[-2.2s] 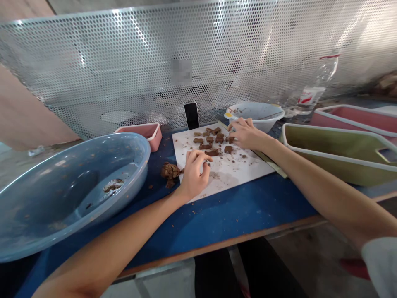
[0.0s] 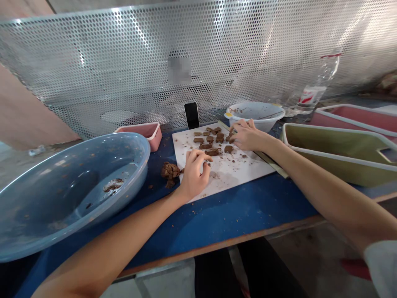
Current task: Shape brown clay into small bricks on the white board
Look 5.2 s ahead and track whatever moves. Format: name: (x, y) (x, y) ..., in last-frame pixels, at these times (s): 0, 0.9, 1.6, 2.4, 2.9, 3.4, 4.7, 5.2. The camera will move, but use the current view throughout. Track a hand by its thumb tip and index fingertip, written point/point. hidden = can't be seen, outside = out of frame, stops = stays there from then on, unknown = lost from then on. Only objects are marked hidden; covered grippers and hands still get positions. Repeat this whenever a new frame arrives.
left hand: (205, 162)/(211, 164) (204, 162)/(211, 163) (204, 162)/(211, 163) (204, 163)/(212, 163) (205, 162)/(211, 163) (204, 159)/(202, 150) (202, 162)/(206, 154) (201, 163)/(206, 154)
right hand: (236, 141)/(232, 143) (231, 137)/(227, 135) (234, 139)/(229, 140) (231, 140)/(228, 140) (231, 140)/(228, 141) (231, 137)/(225, 135) (226, 151)/(232, 149) (226, 143)/(229, 149)

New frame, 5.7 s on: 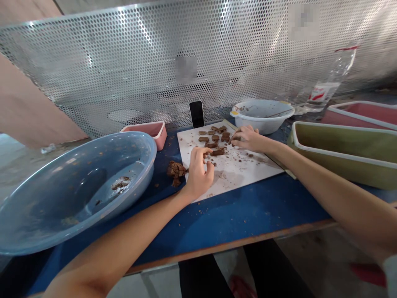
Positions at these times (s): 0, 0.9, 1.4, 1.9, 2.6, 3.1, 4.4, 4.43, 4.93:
left hand: (208, 162)/(213, 153) (209, 161)/(213, 153) (208, 162)/(213, 154) (205, 162)/(209, 152) (198, 161)/(200, 151) (228, 183)/(234, 186) (224, 182)/(235, 179) stops

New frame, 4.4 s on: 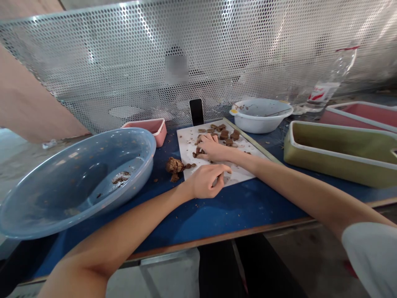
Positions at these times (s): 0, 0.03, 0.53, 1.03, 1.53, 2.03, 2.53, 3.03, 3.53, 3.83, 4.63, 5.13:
long brown clay piece: (197, 152) (197, 152) (198, 151) (202, 144) (202, 143) (203, 148) (214, 138) (217, 138) (216, 143) (215, 145) (213, 151) (213, 155)
left hand: (221, 178)/(231, 175) (221, 178)/(231, 175) (221, 177)/(230, 175) (222, 177)/(230, 175) (221, 177)/(231, 175) (222, 175)/(228, 172) (212, 155)/(206, 142) (210, 157)/(209, 145) (209, 157)/(210, 148) (209, 158)/(210, 149) (206, 161)/(209, 154) (210, 163)/(209, 156)
right hand: (198, 156)/(200, 155) (197, 155)/(200, 155) (197, 155)/(200, 153) (199, 140)/(202, 149) (201, 138)/(197, 146) (200, 144)/(210, 152) (210, 140)/(220, 149) (211, 147)/(219, 153) (210, 150)/(214, 157) (209, 149)/(216, 157) (212, 155)/(214, 161) (213, 147)/(212, 147)

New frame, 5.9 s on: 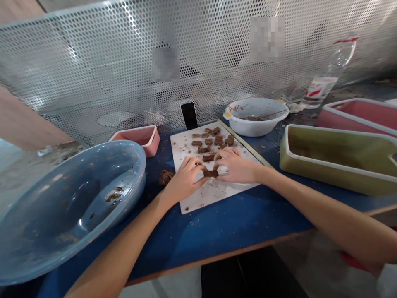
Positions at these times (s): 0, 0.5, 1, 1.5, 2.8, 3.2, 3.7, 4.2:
left hand: (209, 178)/(207, 172) (210, 182)/(207, 176) (209, 181)/(208, 178) (211, 182)/(208, 179) (192, 174)/(200, 175) (193, 178)/(201, 176) (195, 175)/(202, 175) (204, 175)/(208, 171)
right hand: (215, 179)/(216, 175) (216, 179)/(218, 176) (216, 179)/(217, 176) (217, 179)/(219, 177) (285, 133)/(286, 141) (219, 181)/(209, 174) (223, 186)/(212, 177) (223, 185)/(213, 177)

